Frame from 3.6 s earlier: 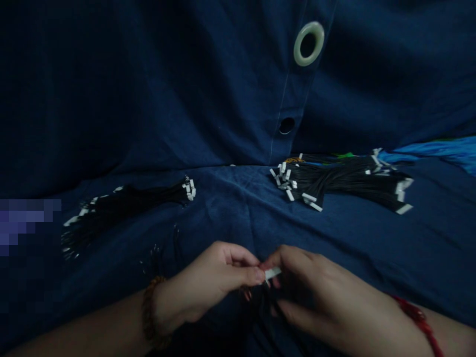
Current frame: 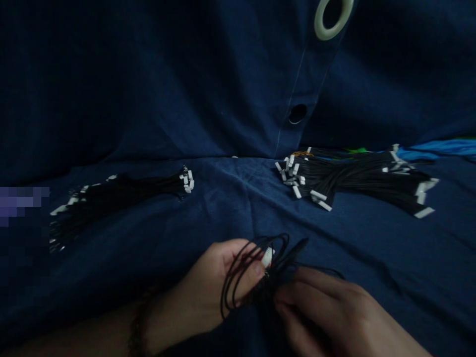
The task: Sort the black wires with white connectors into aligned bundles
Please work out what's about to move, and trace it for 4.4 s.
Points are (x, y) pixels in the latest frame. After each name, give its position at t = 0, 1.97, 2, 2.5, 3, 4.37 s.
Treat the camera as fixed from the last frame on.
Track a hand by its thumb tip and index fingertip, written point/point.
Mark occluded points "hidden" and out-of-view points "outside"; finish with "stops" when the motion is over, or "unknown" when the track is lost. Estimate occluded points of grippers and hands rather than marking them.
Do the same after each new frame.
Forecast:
left hand: (271, 262)/(267, 274) (270, 259)/(269, 265) (271, 260)/(270, 263) (277, 270)/(283, 250) (279, 276)/(286, 255) (275, 264)/(274, 243)
right hand: (293, 303)/(280, 321) (324, 291)/(319, 306) (324, 291)/(319, 306) (312, 297)/(310, 315) (312, 290)/(310, 315) (291, 308)/(283, 325)

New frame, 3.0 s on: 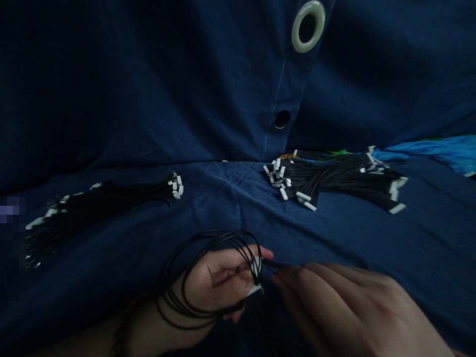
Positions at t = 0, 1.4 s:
left hand: (263, 278)/(271, 257) (260, 267)/(261, 246)
right hand: (292, 290)/(292, 314) (276, 309)/(269, 327)

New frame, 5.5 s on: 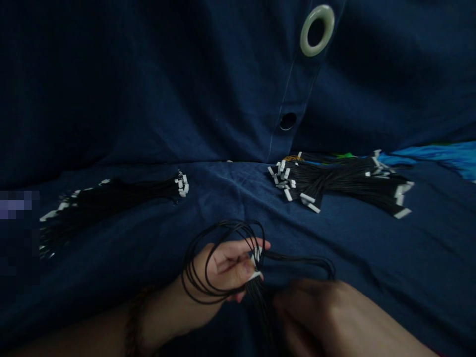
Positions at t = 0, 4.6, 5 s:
right hand: (295, 319)/(283, 337) (275, 303)/(270, 317) (287, 308)/(276, 322)

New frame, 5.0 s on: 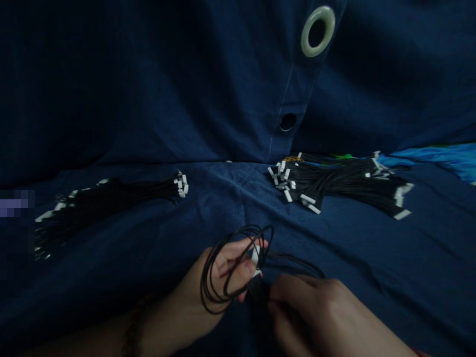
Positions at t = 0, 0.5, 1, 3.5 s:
black wire bunch with white connectors: (254, 266) (250, 261) (252, 265) (247, 258)
left hand: (265, 265)/(270, 248) (259, 257)/(263, 243) (263, 260)/(264, 244) (254, 251)/(256, 234)
right hand: (288, 311)/(277, 325) (338, 246)/(325, 238) (312, 274)/(303, 278) (293, 313)/(275, 324)

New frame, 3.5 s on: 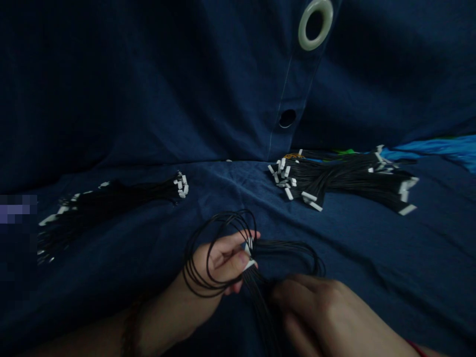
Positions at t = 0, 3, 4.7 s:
black wire bunch with white connectors: (248, 258) (255, 272) (252, 264)
left hand: (255, 251)/(257, 234) (268, 275)/(272, 252) (261, 258)/(262, 238)

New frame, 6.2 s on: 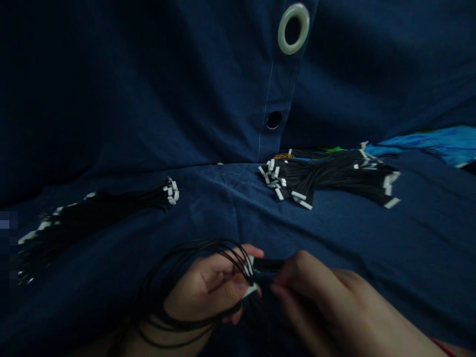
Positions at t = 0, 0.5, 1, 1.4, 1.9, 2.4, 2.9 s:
black wire bunch with white connectors: (246, 279) (248, 279) (248, 281) (249, 284) (243, 271) (238, 268) (240, 267)
left hand: (257, 278)/(260, 259) (260, 283)/(264, 265) (259, 280)/(263, 260) (263, 276)/(266, 260) (252, 267)/(258, 250) (246, 259)/(251, 244) (247, 258)/(252, 243)
right hand: (293, 287)/(281, 294) (289, 289)/(284, 307) (301, 317)/(280, 324) (302, 306)/(279, 317) (298, 270)/(287, 260) (265, 316)/(262, 343) (257, 306)/(267, 333)

